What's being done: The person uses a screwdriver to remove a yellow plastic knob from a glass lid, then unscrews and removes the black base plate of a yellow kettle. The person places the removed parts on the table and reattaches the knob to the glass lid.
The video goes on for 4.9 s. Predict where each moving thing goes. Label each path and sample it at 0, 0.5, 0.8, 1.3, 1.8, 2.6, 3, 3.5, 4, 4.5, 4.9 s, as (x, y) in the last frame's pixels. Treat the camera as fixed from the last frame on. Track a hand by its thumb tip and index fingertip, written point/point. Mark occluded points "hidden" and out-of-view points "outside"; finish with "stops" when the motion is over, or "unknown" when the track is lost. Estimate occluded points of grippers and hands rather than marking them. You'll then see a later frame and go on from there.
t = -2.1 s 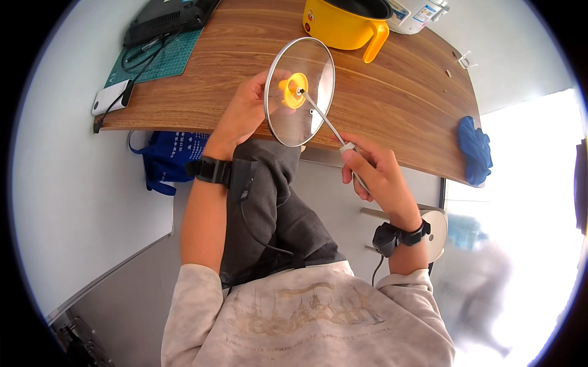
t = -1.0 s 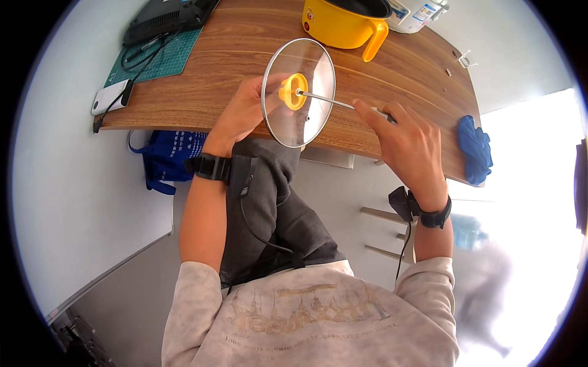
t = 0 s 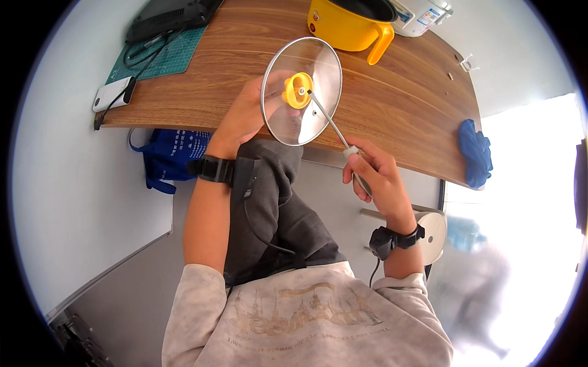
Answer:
gray-handled screwdriver: (347, 148) (344, 146) (342, 145) (355, 137) (366, 111) (345, 141) (341, 139) (345, 135) (347, 135) (353, 124) (358, 108)
left hand: (297, 106)/(296, 76) (296, 105)/(297, 78) (295, 98)/(296, 76) (296, 96)/(300, 77) (293, 101)/(300, 79) (284, 75)/(301, 73) (265, 74)/(298, 73) (266, 66)/(290, 65) (269, 70)/(291, 68) (264, 69)/(289, 69) (261, 68)/(292, 75)
right hand: (351, 156)/(341, 142) (347, 156)/(338, 142) (344, 156)/(335, 142) (357, 150)/(349, 132) (392, 131)/(367, 105) (346, 152)/(341, 132) (342, 153)/(342, 130) (344, 148)/(341, 127) (346, 148)/(342, 128) (359, 130)/(350, 118) (379, 127)/(361, 106)

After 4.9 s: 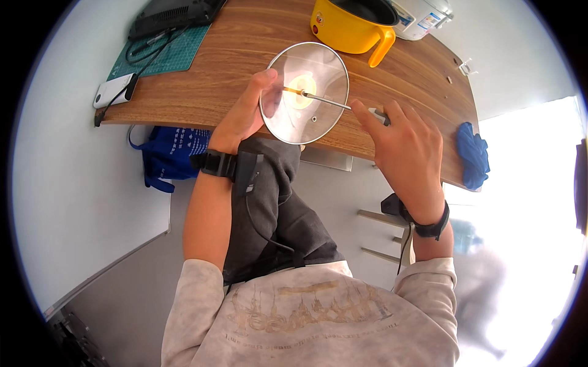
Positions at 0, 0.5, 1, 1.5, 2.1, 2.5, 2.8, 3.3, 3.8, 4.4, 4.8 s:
gray-handled screwdriver: (360, 109) (353, 140) (335, 149) (335, 147) (343, 142) (360, 111) (363, 120) (343, 145) (334, 151) (351, 132) (360, 120)
right hand: (380, 128)/(363, 107) (361, 144)/(348, 135) (348, 147)/(326, 143) (348, 146)/(326, 143) (345, 146)/(337, 135) (382, 133)/(366, 109) (368, 135)/(364, 116) (349, 146)/(337, 145) (339, 151)/(326, 156) (361, 145)/(358, 132) (367, 133)/(364, 117)

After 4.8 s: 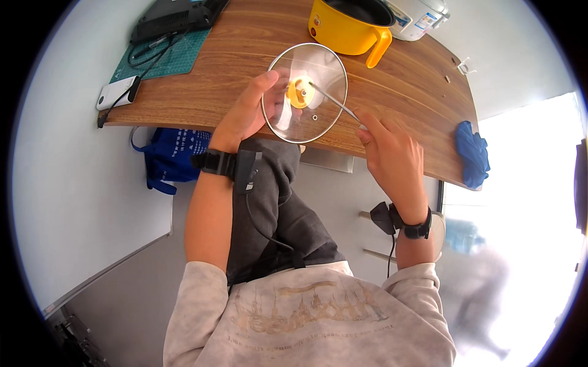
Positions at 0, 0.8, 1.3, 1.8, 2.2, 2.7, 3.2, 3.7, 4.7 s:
gray-handled screwdriver: (357, 120) (338, 146) (326, 157) (345, 140) (357, 114) (365, 129) (336, 110) (328, 89) (328, 91)
left hand: (271, 67)/(301, 74) (270, 68)/(297, 74) (272, 74)/(301, 75) (271, 70)/(299, 71) (269, 68)/(302, 76) (274, 72)/(292, 68) (277, 71)/(296, 68) (277, 75)/(304, 72) (276, 79)/(307, 76)
right hand: (365, 133)/(362, 116) (346, 148)/(334, 143) (335, 148)/(315, 149) (347, 141)/(337, 134) (372, 128)/(363, 110) (353, 132)/(349, 129) (320, 114)/(320, 111) (310, 93)/(316, 91) (309, 100)/(315, 94)

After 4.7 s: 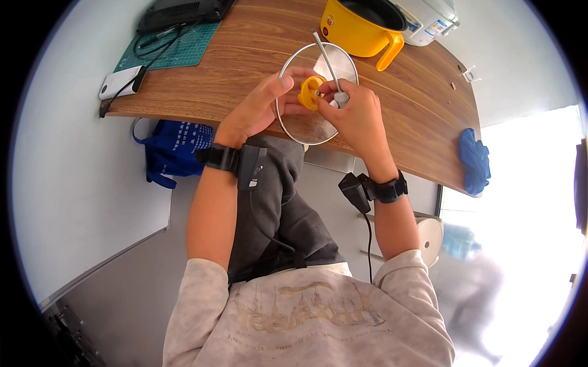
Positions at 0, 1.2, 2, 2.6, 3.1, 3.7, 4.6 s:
gray-handled screwdriver: (339, 92) (346, 98) (365, 130) (361, 131) (368, 126) (376, 104) (369, 104)
left hand: (291, 77)/(319, 76) (295, 74)/(314, 71) (283, 67)/(301, 66) (282, 65)/(303, 63) (272, 57)/(306, 66) stops
right hand: (320, 100)/(326, 94) (334, 113)/(338, 88) (371, 146)/(374, 131) (367, 146)/(371, 129) (380, 135)/(388, 119) (404, 94)/(416, 92) (381, 98)/(401, 101)

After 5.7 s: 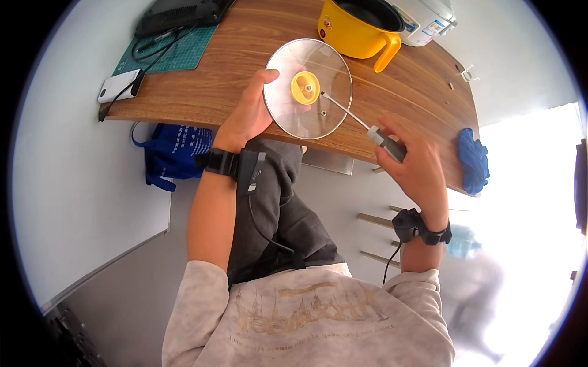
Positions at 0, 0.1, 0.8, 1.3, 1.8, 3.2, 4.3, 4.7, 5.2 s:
gray-handled screwdriver: (367, 128) (365, 134) (349, 132) (349, 131) (349, 131) (351, 129) (359, 116) (364, 92) (358, 119)
right hand: (384, 151)/(382, 125) (376, 155)/(373, 133) (354, 152)/(356, 128) (353, 150)/(355, 126) (353, 151)/(355, 126) (361, 139)/(360, 126) (369, 125)/(366, 109) (386, 108)/(372, 92) (369, 136)/(368, 116)

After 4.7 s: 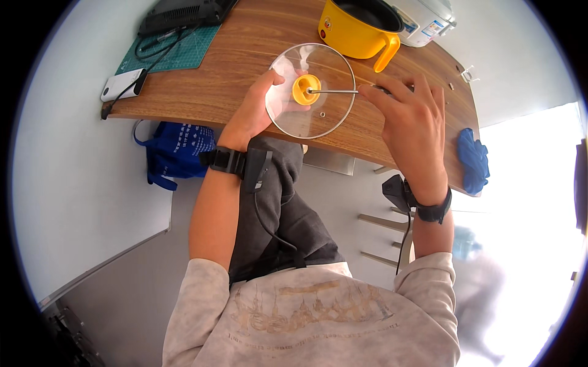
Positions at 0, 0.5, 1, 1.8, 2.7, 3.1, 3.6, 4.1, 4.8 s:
yellow plastic knob: (307, 90) (303, 85) (302, 85) (303, 85) (304, 85) (302, 85) (302, 83) (296, 79) (294, 77)
gray-handled screwdriver: (364, 92) (358, 118) (334, 89) (312, 80) (314, 79) (313, 80) (319, 81) (317, 86) (332, 89)
left hand: (279, 69)/(303, 72) (277, 68)/(299, 65) (278, 69)/(300, 64) (286, 71)/(304, 70) (285, 71)/(305, 69) (286, 71)/(304, 66) (287, 75)/(300, 61) (293, 78)/(293, 66) (293, 73)/(293, 65)
right hand: (386, 107)/(371, 92) (368, 135)/(368, 115) (322, 99)/(331, 102) (310, 89)/(314, 80) (311, 91)/(318, 83) (310, 92)/(319, 85) (318, 93)/(323, 82) (315, 99)/(322, 93) (326, 100)/(337, 99)

